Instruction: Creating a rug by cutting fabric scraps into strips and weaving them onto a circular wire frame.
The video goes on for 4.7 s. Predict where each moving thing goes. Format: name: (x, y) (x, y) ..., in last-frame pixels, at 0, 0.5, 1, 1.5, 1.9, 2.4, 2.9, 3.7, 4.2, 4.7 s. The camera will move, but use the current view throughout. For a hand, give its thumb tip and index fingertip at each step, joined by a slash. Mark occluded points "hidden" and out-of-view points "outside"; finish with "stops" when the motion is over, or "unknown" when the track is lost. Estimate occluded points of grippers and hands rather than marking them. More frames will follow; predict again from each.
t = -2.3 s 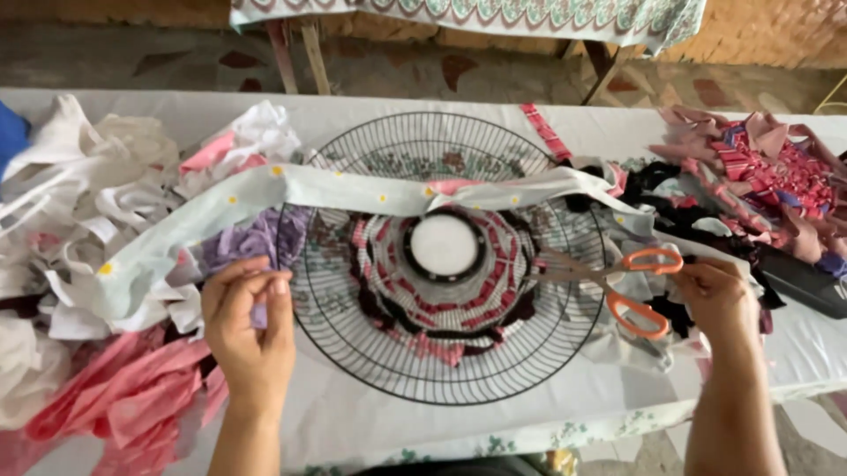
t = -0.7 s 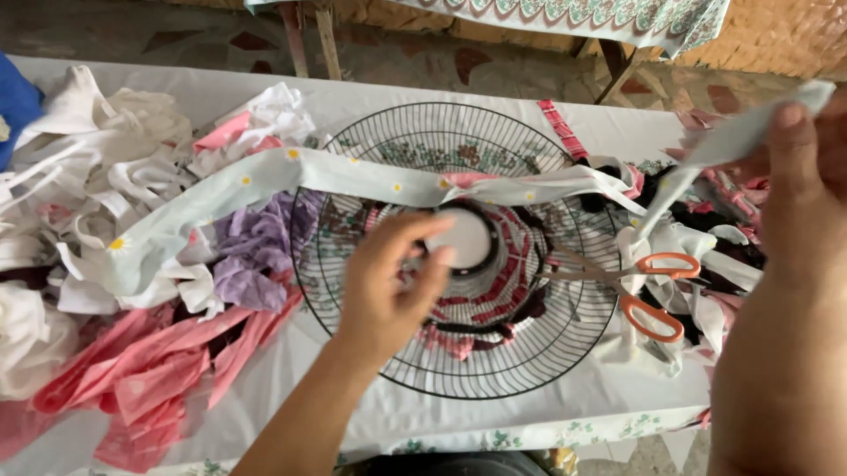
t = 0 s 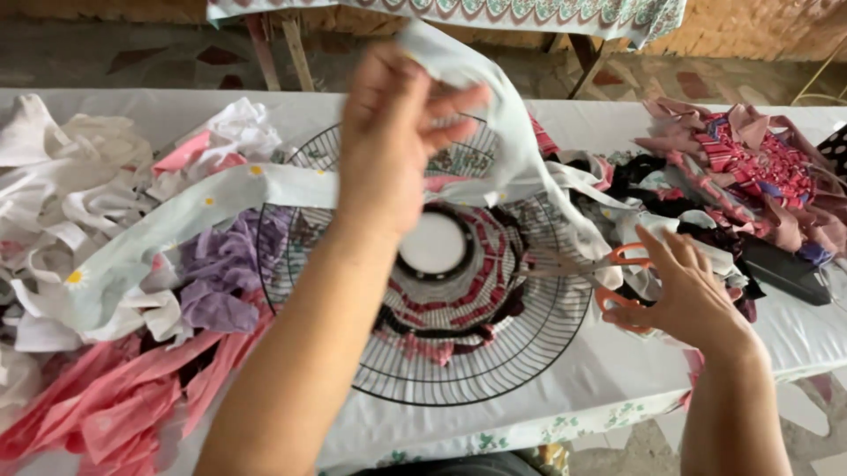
long pale daisy-print strip: (510, 126) (516, 140) (524, 158) (533, 180) (409, 117) (406, 182) (425, 176) (386, 190) stops
long white fabric strip: (602, 264) (602, 264) (602, 264) (602, 264) (602, 264) (602, 264) (602, 264) (588, 240) (519, 172) (332, 216)
right hand: (608, 323)/(642, 227) (610, 304)/(622, 252) (614, 261)/(632, 221) (672, 149)/(646, 133) (754, 118)/(778, 132) (654, 179)/(658, 178) (619, 175)/(625, 161) (633, 205)/(618, 197) (533, 309)/(528, 212) (635, 247)/(633, 236)

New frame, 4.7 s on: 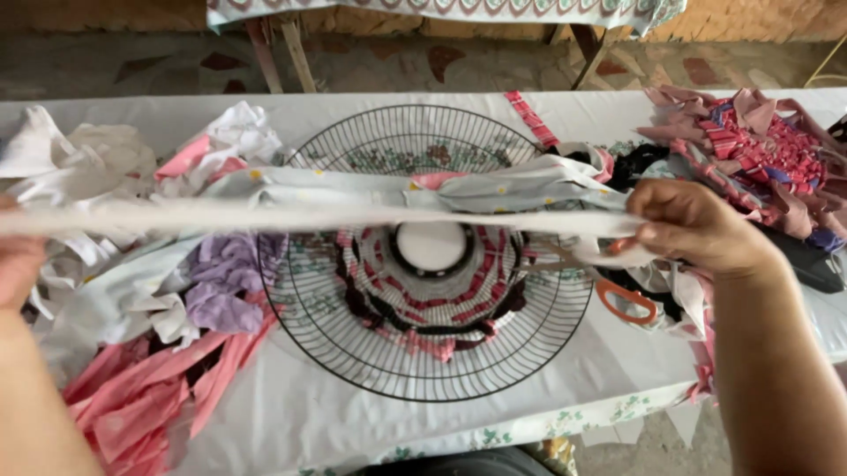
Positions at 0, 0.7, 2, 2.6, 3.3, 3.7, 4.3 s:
long pale daisy-print strip: (384, 185) (384, 185) (384, 185) (384, 185) (384, 185) (402, 210) (409, 203)
long white fabric strip: (331, 217) (355, 230) (381, 171) (380, 175) (390, 228) (382, 226) (403, 179)
left hand: outside (40, 195)/(59, 189) (150, 181)/(159, 177) (143, 177)/(150, 196) (263, 242)/(262, 211) (250, 209)/(254, 193) (163, 233)/(185, 234)
right hand: (641, 238)/(638, 227) (639, 186)/(651, 202) (678, 163)/(669, 168) (659, 167)/(657, 169) (571, 182)/(566, 179) (548, 208)/(543, 195) (666, 138)/(676, 134)

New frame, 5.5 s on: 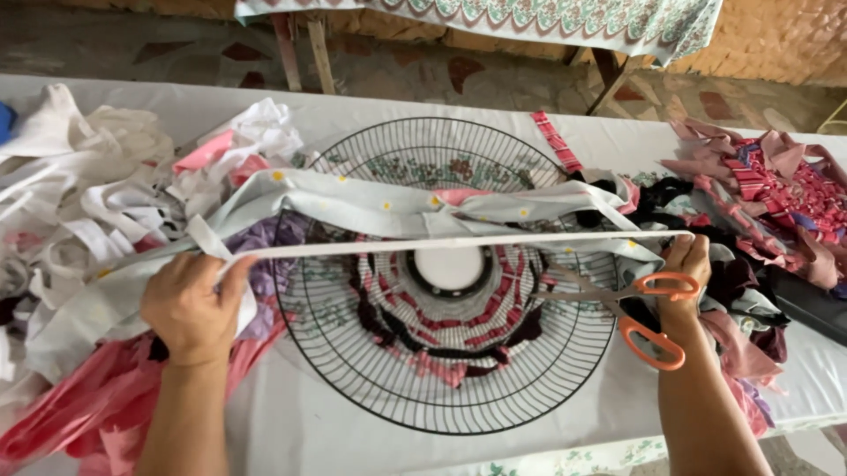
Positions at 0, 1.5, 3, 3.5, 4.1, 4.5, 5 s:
long pale daisy-print strip: (365, 208) (365, 208) (365, 208) (365, 208) (376, 226) (378, 227) (389, 198)
long pale daisy-print strip: (430, 221) (430, 221) (430, 221) (430, 221) (434, 225) (438, 236) (453, 195)
long white fabric strip: (443, 242) (439, 238) (382, 128) (407, 200) (433, 209) (437, 229) (441, 206)
long pink fabric strip: (458, 194) (458, 194) (458, 194) (458, 194) (459, 197) (444, 210) (479, 178)
left hand: (252, 251)/(216, 283) (231, 257)/(232, 240) outside (156, 182)/(147, 177) (322, 214)/(329, 192) (306, 205)/(314, 194) (320, 236)/(306, 172)
right hand: (686, 236)/(682, 251) (663, 235)/(666, 233) (753, 130)/(755, 120) (637, 186)/(637, 195) (570, 228)/(568, 196) (578, 221)/(578, 203) (623, 360)/(615, 250)

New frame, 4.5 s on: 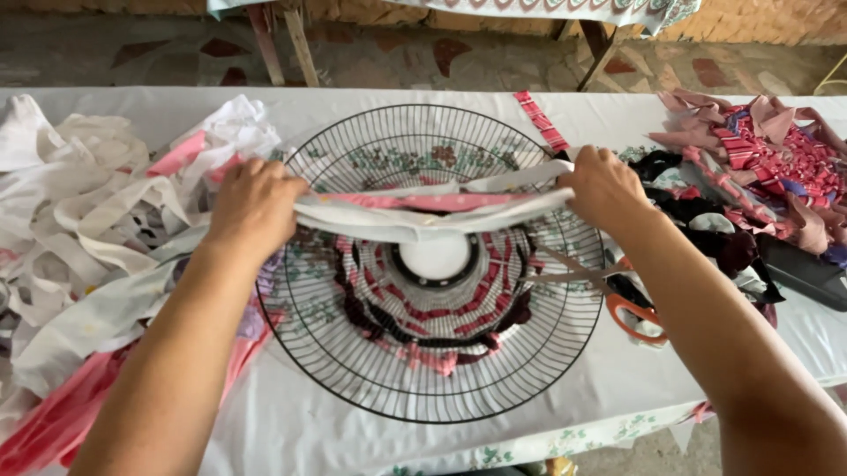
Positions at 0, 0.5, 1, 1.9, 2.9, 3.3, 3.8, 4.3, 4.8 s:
orange-handled scissors: (611, 284) (611, 284) (647, 293) (612, 350) stops
long pale daisy-print strip: (360, 223) (368, 196) stops
long pale daisy-print strip: (421, 229) (423, 188) (423, 188) (423, 188) (423, 188) (427, 193) (425, 184) (411, 191) (411, 191)
long white fabric strip: (423, 221) (424, 198) (424, 198) (424, 198) (424, 198) (435, 211) (424, 199) (345, 219) (345, 219)
long pink fabric strip: (426, 202) (449, 168) stops
short pale daisy-print strip: hidden hidden hidden hidden hidden hidden (613, 256) (626, 244) (633, 160)
left hand: (289, 205)/(296, 193) (304, 235)/(284, 172) (302, 251)/(284, 195) (309, 253)/(293, 204) (512, 240)/(513, 186) (393, 264)/(393, 232) (330, 250)/(317, 222) (326, 258)/(312, 232) (442, 247)/(439, 197)
right hand: (567, 204)/(566, 186) (616, 342)/(603, 232) (686, 336)/(662, 271) (613, 245)/(621, 230) (778, 140)/(764, 137) (673, 194)/(671, 178) (603, 213)/(589, 192) (644, 238)/(645, 230) (671, 140)/(670, 139)

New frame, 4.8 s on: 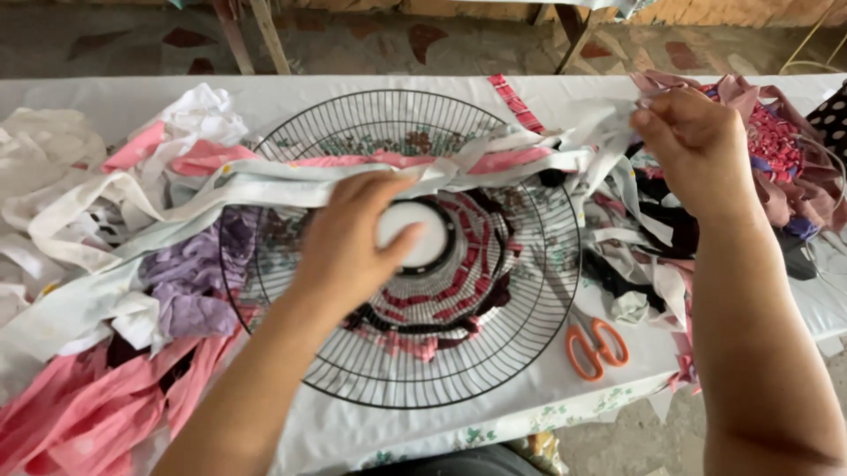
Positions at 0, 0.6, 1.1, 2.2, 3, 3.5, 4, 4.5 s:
short pale daisy-print strip: (602, 139) (465, 219) (787, 169) (511, 305) (395, 205) (378, 211) (360, 236) (324, 260)
pale daisy-print strip: hidden hidden hidden hidden hidden (621, 172) (712, 91) (412, 272)
small purple fabric scrap: hidden (540, 208) (531, 193) stops
left hand: (416, 231)/(412, 180) (458, 172)/(460, 173) (436, 234)/(439, 203) (460, 310)/(458, 279) (389, 205)/(367, 225) (393, 218)/(363, 213) (373, 189)/(369, 209) (309, 192)/(309, 178)
right hand: (639, 119)/(638, 117) (551, 225)/(542, 177) (727, 174)/(727, 150) (632, 193)/(639, 190) (611, 158)/(611, 167) (645, 145)/(646, 140) outside (399, 276)/(408, 198)

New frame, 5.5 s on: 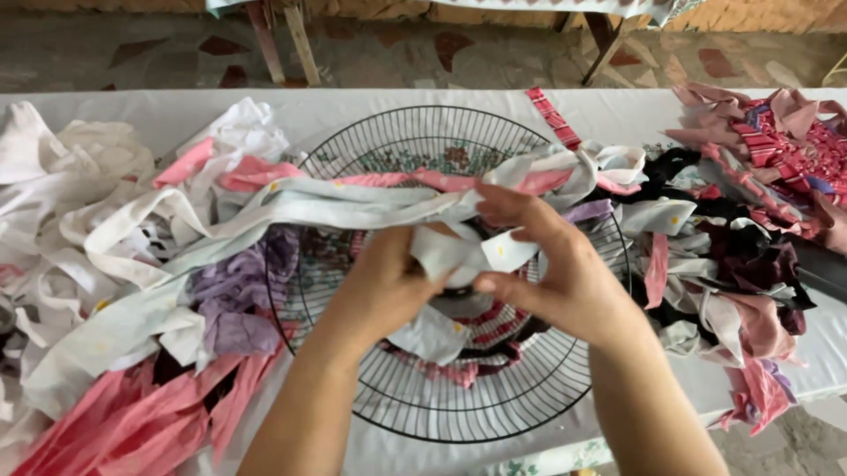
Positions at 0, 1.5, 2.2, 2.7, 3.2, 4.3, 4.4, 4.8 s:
short pale daisy-print strip: (434, 311) (442, 296) (447, 293) (446, 300) (448, 302) (454, 286) (455, 285) (444, 297)
pale daisy-print strip: (476, 251) (495, 253) (502, 263) (504, 268) (502, 272) (523, 256) (523, 255) (516, 260)
left hand: (453, 275)/(457, 258) (464, 266)/(476, 204) (460, 251)/(474, 226) (493, 265)/(480, 250) (496, 267)/(466, 175) (470, 229)/(464, 221) (470, 230)/(463, 222) (462, 229)/(466, 223)
right hand: (478, 293)/(483, 190) (509, 270)/(515, 250) (483, 259)/(492, 244) (507, 224)/(495, 242) (490, 254)/(499, 249) (698, 269)/(697, 254) (705, 299)/(708, 294) (673, 402)/(680, 399)

